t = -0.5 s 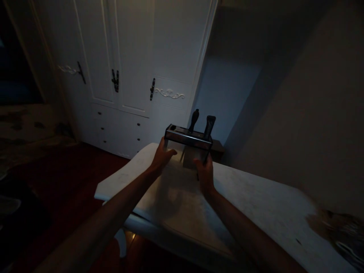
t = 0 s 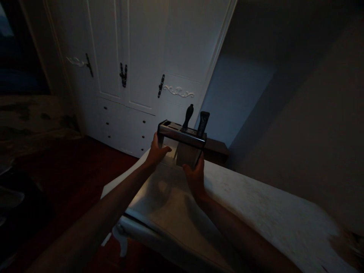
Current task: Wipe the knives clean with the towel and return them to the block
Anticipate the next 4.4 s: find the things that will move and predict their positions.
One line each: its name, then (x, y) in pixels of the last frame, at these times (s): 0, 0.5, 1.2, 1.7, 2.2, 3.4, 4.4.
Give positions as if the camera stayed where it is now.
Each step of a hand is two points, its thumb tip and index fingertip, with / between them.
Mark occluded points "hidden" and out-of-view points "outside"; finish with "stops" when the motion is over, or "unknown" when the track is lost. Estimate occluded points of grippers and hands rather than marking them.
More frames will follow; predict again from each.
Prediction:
black knife block: (180, 146) (177, 144) (188, 149) stops
steel cleaver with black handle: (192, 146) (188, 146) (190, 145) (204, 123) (228, 85) (249, 182) (214, 187)
right hand: (186, 164)/(201, 150) (188, 170)/(196, 154) (226, 192)/(224, 180) (226, 194)/(224, 182) (226, 195)/(224, 182) (256, 185)/(257, 183) (252, 186)/(253, 182)

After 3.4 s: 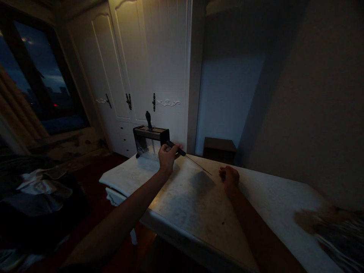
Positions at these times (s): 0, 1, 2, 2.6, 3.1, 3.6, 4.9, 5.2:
steel cleaver with black handle: (191, 160) (180, 172) (181, 175) (180, 173) (180, 168) (178, 163) (218, 158) (218, 159)
patterned brown towel: (338, 237) (338, 237) (338, 237) (338, 237) (338, 237) (345, 251) (199, 185) (198, 185)
left hand: (179, 145)/(173, 146) (163, 172)/(158, 170) (164, 181)/(166, 175) (161, 178)/(166, 172) (160, 177)/(163, 171) (157, 175)/(160, 169) (197, 170)/(197, 166) (196, 170)/(196, 166)
right hand: (221, 168)/(226, 167) (215, 169)/(220, 166) (213, 170)/(216, 167) (222, 166)/(225, 164) (293, 186)/(296, 178) (309, 213)/(313, 216) (209, 167)/(207, 167) (204, 170)/(203, 167)

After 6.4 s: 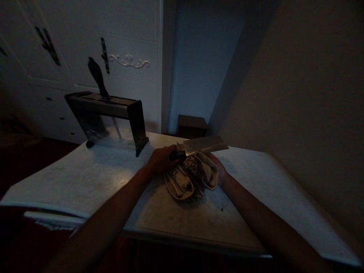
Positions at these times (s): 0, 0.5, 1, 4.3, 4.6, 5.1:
patterned brown towel: (191, 176) (191, 176) (191, 176) hidden (215, 159) (209, 163)

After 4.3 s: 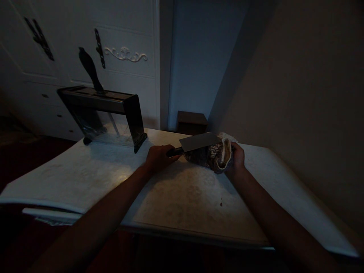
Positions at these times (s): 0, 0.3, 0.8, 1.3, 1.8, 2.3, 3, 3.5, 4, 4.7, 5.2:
steel cleaver with black handle: (194, 143) (194, 142) (195, 140) (195, 140) (195, 141) (196, 140) (196, 137) (193, 138) (200, 132) (198, 146) (193, 141)
patterned brown towel: hidden (214, 154) (209, 158) (202, 162) (202, 162) (202, 162) (201, 162) (217, 153) (208, 146) (218, 152) (215, 154)
left hand: (179, 155)/(174, 151) (179, 155)/(174, 151) (179, 153)/(174, 148) (180, 154)/(175, 148) (180, 154)/(175, 149) (177, 154)/(174, 148) (177, 155)/(172, 155) (180, 154)/(173, 156) (182, 159)/(177, 159) (182, 162)/(176, 161) (179, 156)/(173, 157)

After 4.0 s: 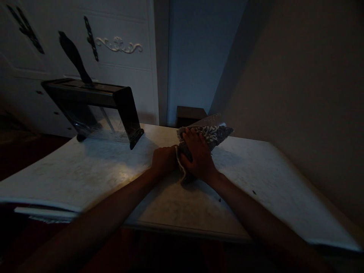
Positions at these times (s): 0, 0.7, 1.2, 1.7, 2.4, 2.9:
steel cleaver with black handle: (198, 127) (196, 141) (191, 136) (200, 142) (193, 138) (191, 133)
patterned brown towel: (206, 141) (217, 147) (214, 150) (229, 148) (213, 157) (209, 157)
right hand: (182, 154)/(181, 134) (217, 138)/(220, 127) (221, 137)/(221, 136) (239, 128)/(234, 129) (223, 132)/(221, 134) (221, 133)/(219, 135)

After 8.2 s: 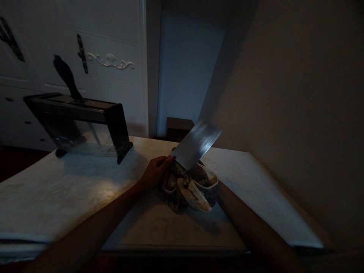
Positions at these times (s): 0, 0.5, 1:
steel cleaver with black handle: (193, 149) (178, 142) (182, 144)
left hand: (175, 157)/(171, 168) (165, 153)/(164, 162) (172, 158)/(170, 164)

